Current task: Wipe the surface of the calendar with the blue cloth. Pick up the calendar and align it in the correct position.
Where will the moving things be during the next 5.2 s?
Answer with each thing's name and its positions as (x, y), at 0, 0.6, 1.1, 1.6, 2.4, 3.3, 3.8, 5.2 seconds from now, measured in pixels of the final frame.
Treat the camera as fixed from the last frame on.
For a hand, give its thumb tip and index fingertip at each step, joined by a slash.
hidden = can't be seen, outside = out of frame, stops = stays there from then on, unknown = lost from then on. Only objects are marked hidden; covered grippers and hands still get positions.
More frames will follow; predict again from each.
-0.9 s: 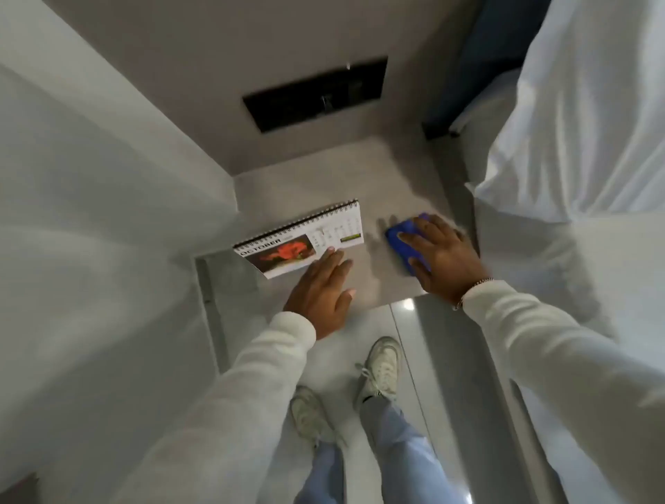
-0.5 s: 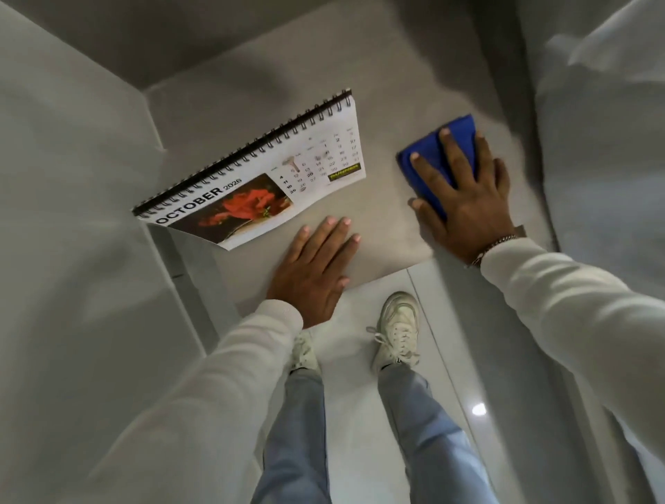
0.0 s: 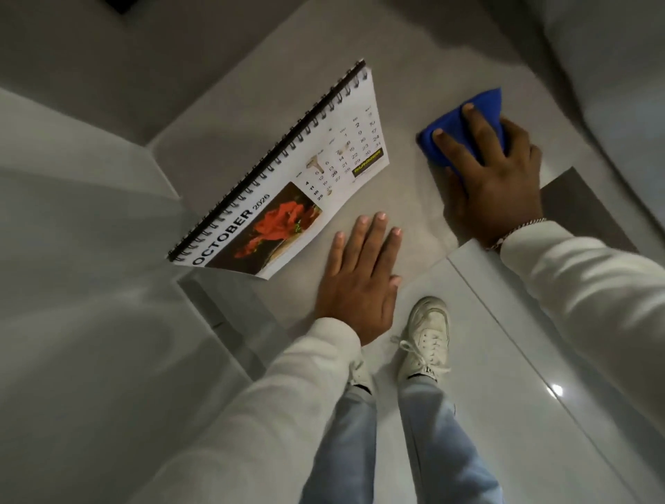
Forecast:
spiral-bound desk calendar: (291, 187) (306, 184) (310, 179) (302, 179) (302, 176) (304, 174) (308, 186) (246, 102)
blue cloth: (464, 133) (410, 205) (323, 225) (349, 175) (287, 224) (297, 214) (463, 141) (478, 158)
left hand: (395, 276)/(391, 228) (268, 207)/(246, 110) (290, 232)/(282, 124) (291, 232)/(290, 125) (292, 234)/(288, 133) (292, 235)/(289, 135) (292, 224)/(279, 131) (33, 106)/(129, 133)
right hand: (446, 164)/(445, 128) (397, 227)/(399, 185) (304, 239)/(333, 200) (333, 191)/(371, 156) (267, 253)/(304, 205) (275, 252)/(295, 203) (477, 206)/(444, 153) (340, 26)/outside

